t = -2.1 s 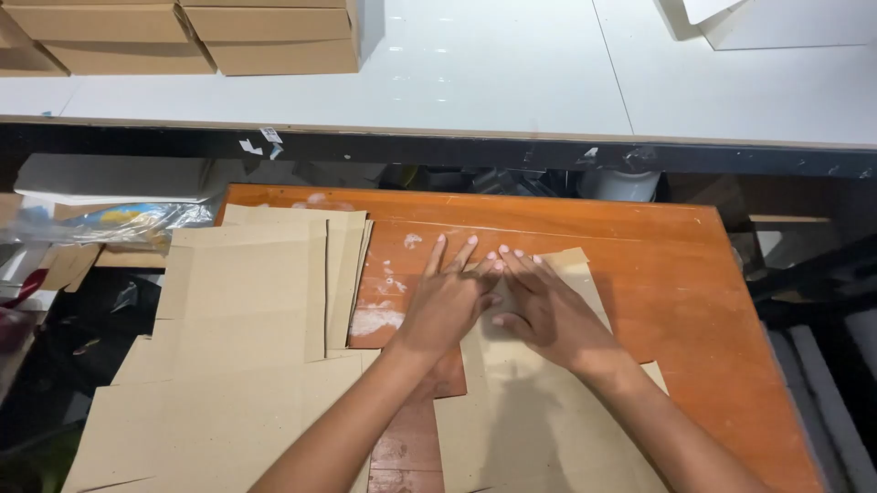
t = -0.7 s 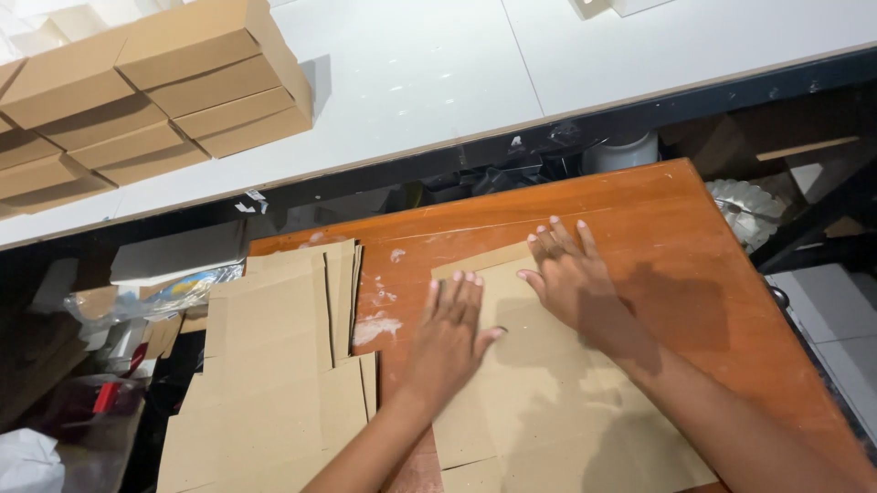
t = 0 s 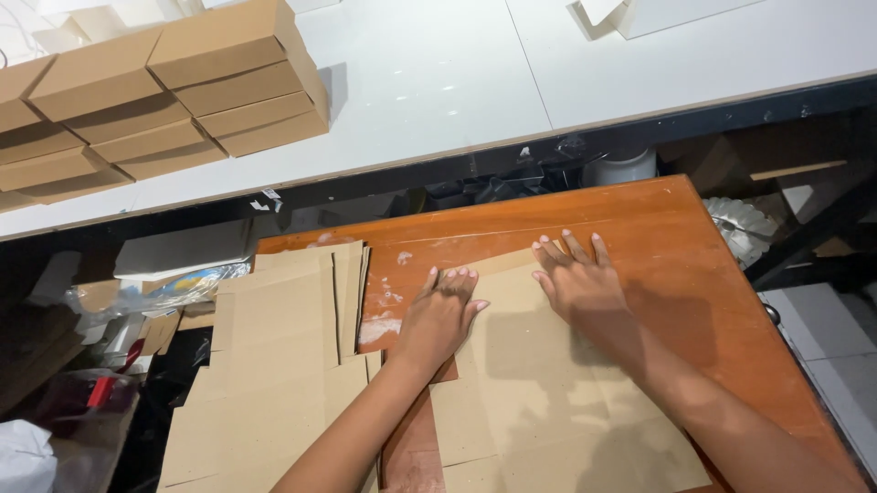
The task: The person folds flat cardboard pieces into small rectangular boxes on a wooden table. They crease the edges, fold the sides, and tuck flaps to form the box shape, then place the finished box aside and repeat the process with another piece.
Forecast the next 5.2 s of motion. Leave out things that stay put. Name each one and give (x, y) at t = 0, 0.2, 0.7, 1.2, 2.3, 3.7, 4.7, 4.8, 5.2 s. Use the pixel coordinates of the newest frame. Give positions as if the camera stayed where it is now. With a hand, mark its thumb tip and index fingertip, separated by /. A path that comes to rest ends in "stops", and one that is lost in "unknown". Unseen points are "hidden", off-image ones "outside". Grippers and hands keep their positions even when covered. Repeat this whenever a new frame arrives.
flat brown cardboard box blank: (548, 373) (551, 376) (544, 397) (538, 409) (541, 399) (548, 403) (512, 382) (509, 372) (518, 364)
left hand: (489, 302)/(475, 273) (486, 331)/(459, 293) (521, 433)/(506, 375) (526, 436)/(510, 369) (522, 420)/(504, 363) (519, 415)/(498, 363) (457, 472)/(437, 454) (456, 471)/(438, 449) (444, 484)/(428, 437)
right hand: (535, 273)/(537, 249) (534, 274)/(536, 252) (563, 259)/(544, 265) (552, 411)/(549, 343) (508, 374)/(512, 310) (570, 342)/(545, 303) (557, 248)/(533, 246) (529, 260)/(506, 252) (500, 299)/(487, 263)

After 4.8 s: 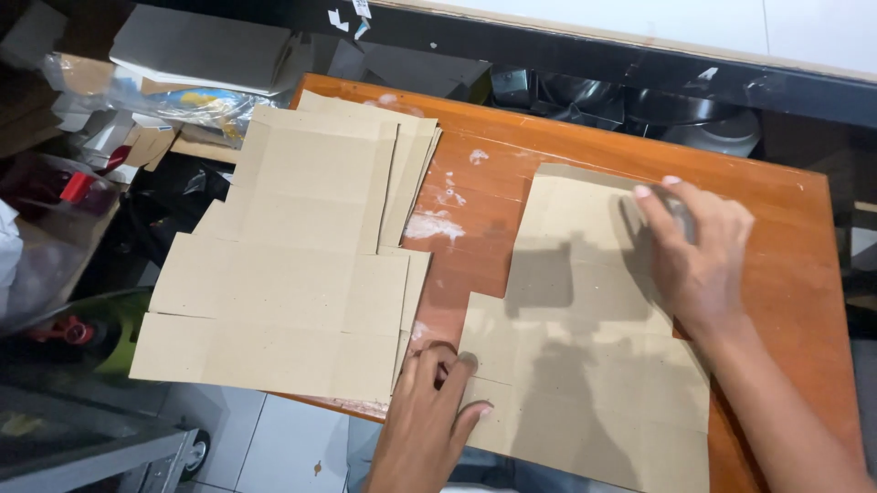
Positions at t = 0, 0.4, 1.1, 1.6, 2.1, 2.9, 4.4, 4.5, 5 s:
flat brown cardboard box blank: (589, 326) (593, 319) (603, 309) (610, 290) (610, 283) (606, 278) (628, 293) (622, 291) (622, 290)
left hand: (487, 402)/(474, 375) (480, 414)/(472, 362) (550, 438)/(554, 395) (538, 409)/(560, 387) (554, 467)/(550, 410) (540, 461)/(547, 411) (535, 477)/(529, 400) (531, 445)/(529, 408) (568, 388)/(571, 327)
right hand: (659, 210)/(643, 192) (586, 242)/(581, 196) (603, 224)/(601, 201) (551, 333)/(546, 268) (549, 345)/(548, 282) (517, 333)/(534, 252) (560, 342)/(547, 264) (564, 354)/(549, 272) (598, 329)/(579, 258)

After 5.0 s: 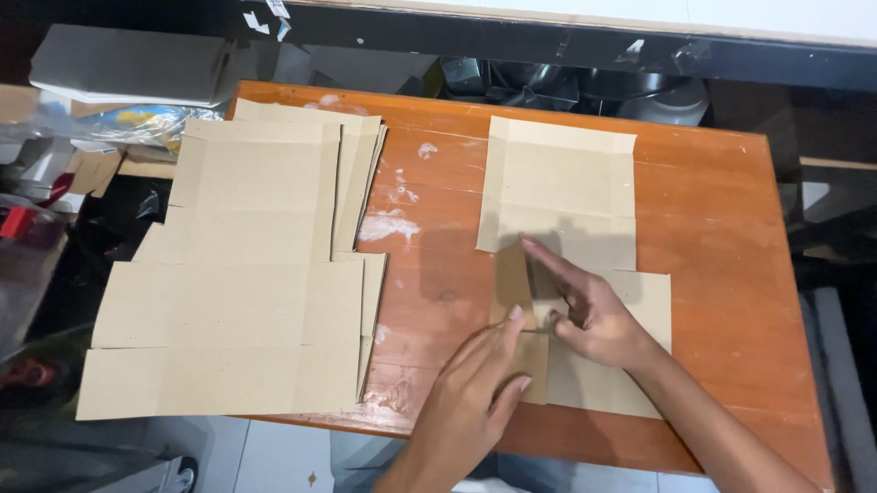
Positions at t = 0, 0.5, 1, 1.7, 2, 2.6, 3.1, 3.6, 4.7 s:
left hand: (525, 374)/(520, 315) (522, 384)/(533, 336) (538, 386)/(513, 320) (542, 383)/(515, 327) (542, 385)/(517, 328) (539, 388)/(517, 332) (506, 325)/(480, 255) (551, 330)/(529, 273) (540, 328)/(525, 276)
right hand: (553, 312)/(527, 244) (491, 257)/(514, 187) (486, 247)/(524, 167) (480, 259)/(492, 185) (480, 274)/(502, 185) (485, 253)/(515, 162) (525, 237)/(512, 204) (517, 243)/(521, 196) (482, 256)/(494, 162)

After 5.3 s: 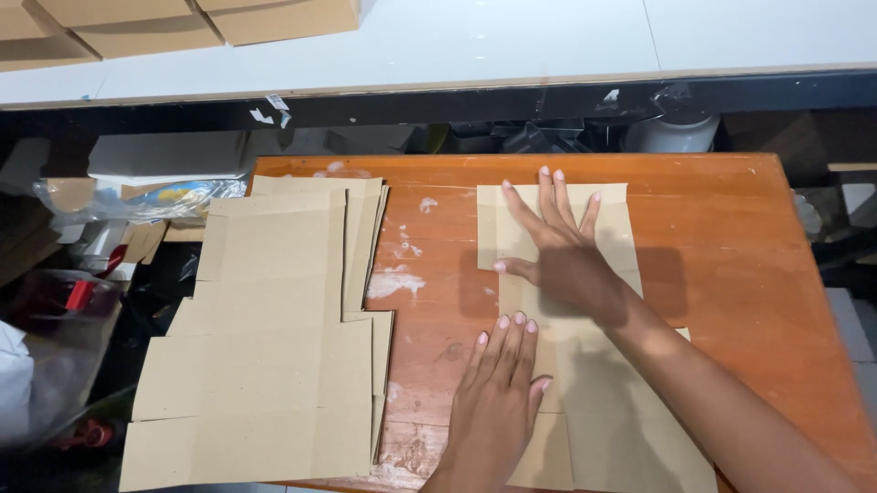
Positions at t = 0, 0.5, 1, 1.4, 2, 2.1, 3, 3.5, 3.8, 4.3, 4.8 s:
flat brown cardboard box blank: (578, 336) (580, 340) (586, 347) (577, 337) (575, 336) (576, 339) (582, 353) (585, 349) (582, 347) (576, 346) (566, 334)
left hand: (548, 377)/(532, 325) (560, 390)/(539, 334) (542, 328)/(514, 267) (566, 344)/(520, 282) (565, 344)/(518, 280) (570, 346)/(520, 281) (565, 350)/(526, 286) (567, 354)/(528, 294) (493, 278)/(471, 240) (519, 275)/(491, 227) (514, 279)/(483, 223)
right hand: (493, 268)/(504, 186) (520, 241)/(541, 180) (521, 243)/(536, 190) (487, 259)/(512, 177) (477, 266)/(492, 177) (477, 257)/(494, 168) (494, 233)/(505, 157) (555, 233)/(555, 196) (563, 232)/(553, 201) (547, 245)/(541, 212) (486, 228)/(494, 183)

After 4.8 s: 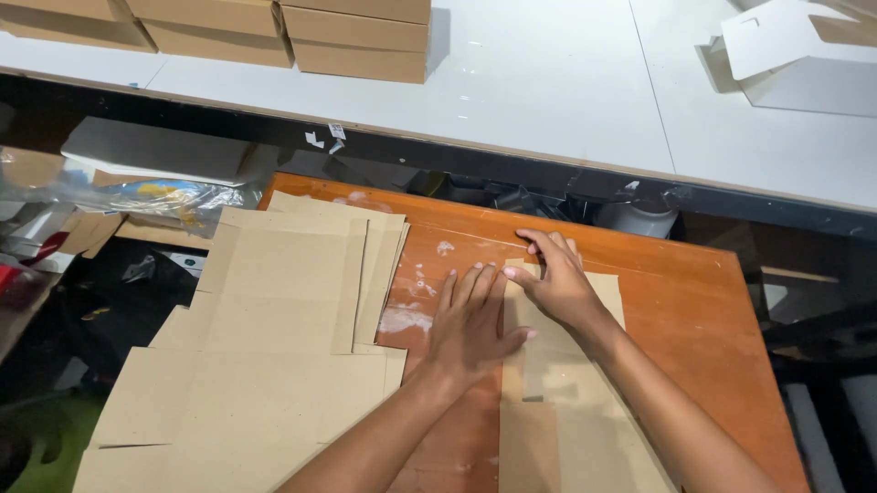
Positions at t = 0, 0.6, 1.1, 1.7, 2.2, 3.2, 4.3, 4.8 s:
left hand: (530, 331)/(501, 273) (531, 334)/(496, 272) (532, 333)/(496, 272) (532, 338)/(495, 273) (536, 335)/(500, 275) (534, 318)/(520, 282) (531, 320)/(516, 279) (527, 319)/(512, 278)
right hand: (507, 279)/(517, 239) (509, 280)/(511, 233) (501, 270)/(509, 232) (510, 277)/(512, 233) (504, 270)/(511, 236) (578, 288)/(579, 270) (578, 286)/(587, 240) (574, 275)/(586, 238)

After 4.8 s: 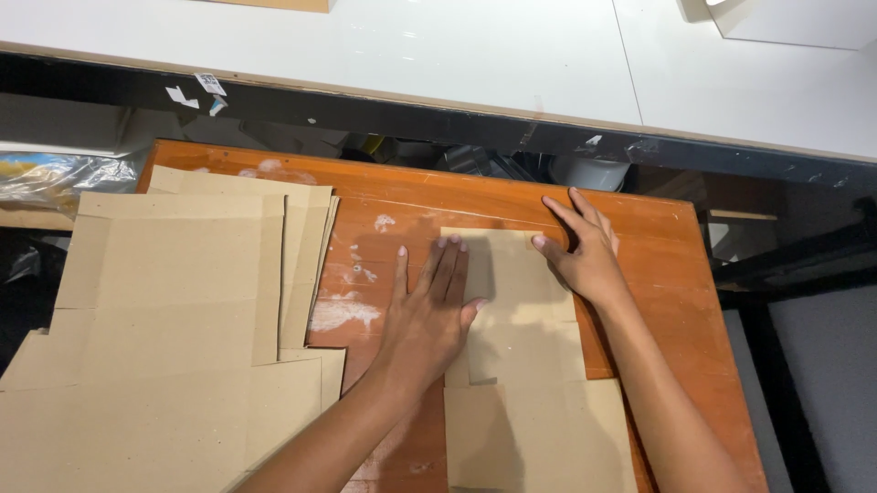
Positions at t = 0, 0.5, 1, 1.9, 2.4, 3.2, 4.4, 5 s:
flat brown cardboard box blank: (525, 370) (523, 366) (521, 363) (523, 368) (523, 373) (513, 381) (506, 374) (510, 383)
left hand: (483, 297)/(465, 250) (483, 292)/(460, 247) (484, 297)/(459, 245) (484, 299)/(462, 250) (487, 298)/(462, 252) (446, 318)/(532, 280) (516, 364)/(536, 352) (517, 364)/(535, 353)
right hand: (533, 240)/(544, 197) (543, 281)/(557, 233) (526, 264)/(560, 237) (526, 249)/(573, 169) (528, 263)/(584, 183) (560, 366)/(543, 351) (555, 380)/(581, 350) (606, 408)/(608, 362)

